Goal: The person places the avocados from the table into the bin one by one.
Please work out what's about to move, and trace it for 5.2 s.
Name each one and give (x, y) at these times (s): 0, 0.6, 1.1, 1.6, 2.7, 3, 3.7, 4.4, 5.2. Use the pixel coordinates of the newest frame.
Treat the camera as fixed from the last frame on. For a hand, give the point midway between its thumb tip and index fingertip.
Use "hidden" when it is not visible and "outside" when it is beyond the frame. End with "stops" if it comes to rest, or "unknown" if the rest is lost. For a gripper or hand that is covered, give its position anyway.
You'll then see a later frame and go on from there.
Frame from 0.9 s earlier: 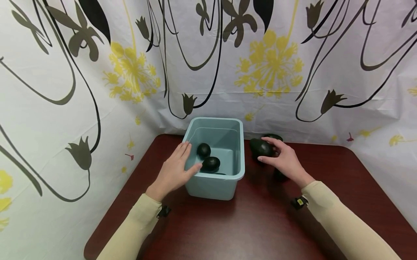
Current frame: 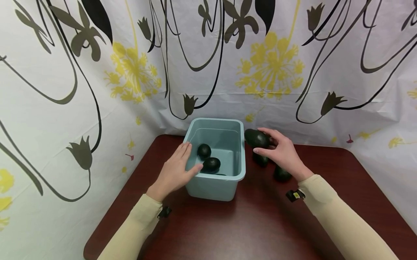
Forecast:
dark green avocado: (257, 139) (249, 129) (242, 122) (233, 119) (221, 122) (215, 140) (216, 148) stops
right hand: (261, 139) (254, 130) (245, 123) (237, 119) (223, 122) (220, 125) (237, 127) (251, 134) (267, 144)

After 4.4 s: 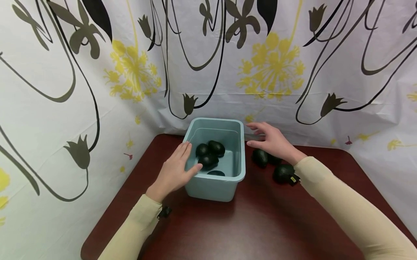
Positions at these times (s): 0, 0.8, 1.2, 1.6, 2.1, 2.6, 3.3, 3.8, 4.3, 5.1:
dark green avocado: (283, 173) (283, 173) (283, 173) (283, 173) (284, 173) (282, 173) (279, 172) (279, 173) (277, 166) (269, 150)
right hand: (251, 134) (267, 145) (274, 153) (282, 164) (286, 170) (285, 171) (279, 172) (279, 172) (276, 165) (268, 148)

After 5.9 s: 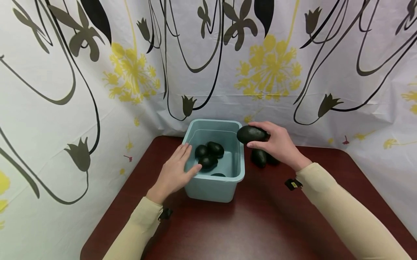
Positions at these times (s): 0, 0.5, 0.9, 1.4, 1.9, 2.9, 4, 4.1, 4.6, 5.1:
dark green avocado: (251, 135) (243, 127) (236, 121) (230, 118) (228, 114) (218, 107) (227, 157) stops
right hand: (253, 135) (244, 127) (238, 121) (231, 117) (228, 113) (218, 106) (232, 110) (235, 111) (250, 119) (259, 130)

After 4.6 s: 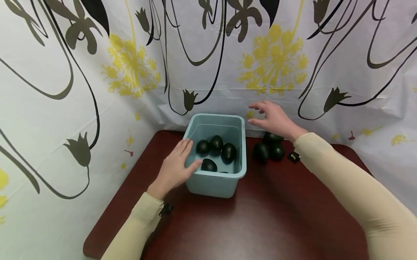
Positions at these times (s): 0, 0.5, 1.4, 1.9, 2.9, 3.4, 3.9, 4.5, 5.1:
dark green avocado: (277, 152) (277, 152) (277, 152) (277, 152) (278, 148) (282, 150) (285, 143) (279, 153) (288, 150)
right hand: (252, 115) (262, 126) (276, 142) (279, 146) (281, 149) (285, 149) (286, 143) (281, 138) (288, 150)

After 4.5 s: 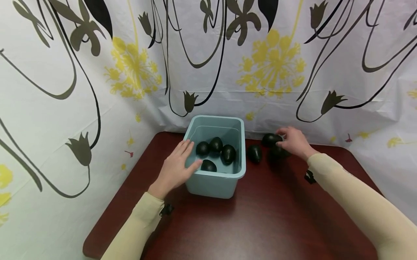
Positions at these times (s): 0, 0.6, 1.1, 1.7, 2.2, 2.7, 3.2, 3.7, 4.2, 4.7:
dark green avocado: (278, 154) (287, 151) (290, 154) (289, 141) (284, 131) (275, 118) (265, 110) (254, 106) (243, 107) (232, 132)
right hand: (280, 140) (286, 151) (290, 153) (287, 142) (283, 131) (274, 117) (265, 108) (255, 105) (244, 106) (236, 115)

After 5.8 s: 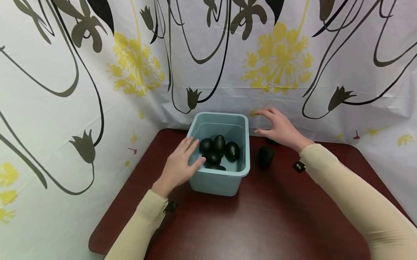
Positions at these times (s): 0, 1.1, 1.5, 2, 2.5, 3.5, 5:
dark green avocado: (265, 156) (265, 156) (265, 156) (263, 154) (262, 153) (267, 152) (262, 130)
right hand: (258, 122) (272, 150) (271, 153) (268, 153) (267, 153) (273, 151) (268, 130)

